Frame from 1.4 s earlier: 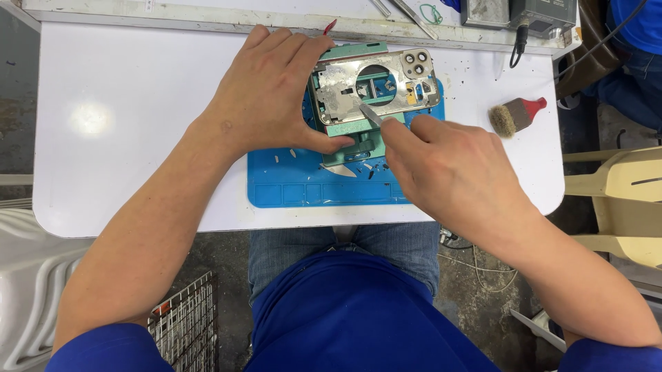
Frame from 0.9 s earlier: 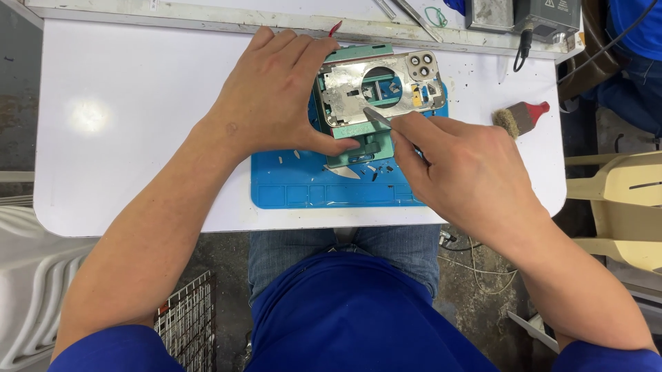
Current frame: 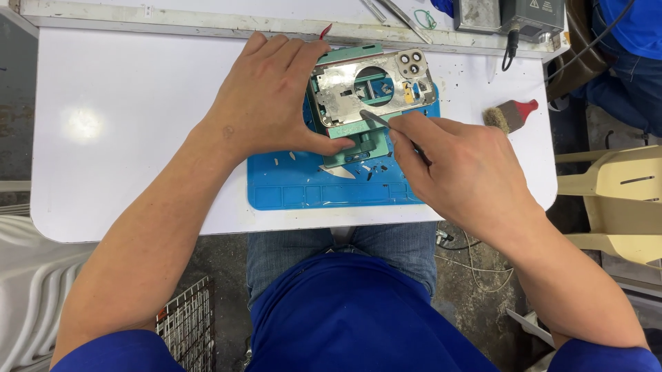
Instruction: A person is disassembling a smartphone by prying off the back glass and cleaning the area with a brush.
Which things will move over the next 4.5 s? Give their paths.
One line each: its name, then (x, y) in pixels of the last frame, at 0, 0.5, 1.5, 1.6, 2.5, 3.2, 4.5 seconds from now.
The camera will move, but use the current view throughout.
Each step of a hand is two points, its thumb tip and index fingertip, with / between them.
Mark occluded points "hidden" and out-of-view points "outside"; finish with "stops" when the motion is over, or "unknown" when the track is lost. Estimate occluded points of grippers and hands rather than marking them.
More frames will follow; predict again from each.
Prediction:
metal scraper knife: (381, 123) (374, 117) (378, 121) (373, 121) (366, 116) (371, 118) (370, 122)

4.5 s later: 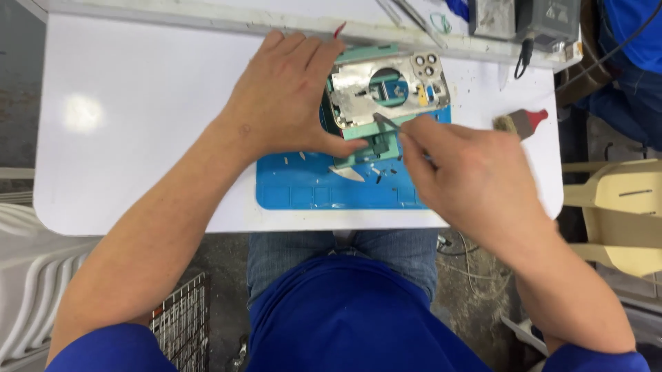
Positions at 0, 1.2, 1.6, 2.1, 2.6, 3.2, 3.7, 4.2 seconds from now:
metal scraper knife: (390, 124) (393, 121) (393, 119) (383, 112) (425, 111) (395, 108) (394, 107) (403, 148)
left hand: (365, 149)/(344, 45) (362, 147)/(342, 43) (361, 148)/(341, 45) (362, 147)/(342, 45) (339, 101)/(320, 92) (337, 97)/(334, 105) (337, 101)/(336, 103) (335, 102)/(334, 103)
right hand: (413, 134)/(420, 151) (414, 135)/(421, 152) (406, 131)/(404, 131) (412, 129)/(414, 138) (440, 128)/(439, 120) (409, 116)/(404, 105) (409, 119)/(406, 107) (383, 142)/(403, 143)

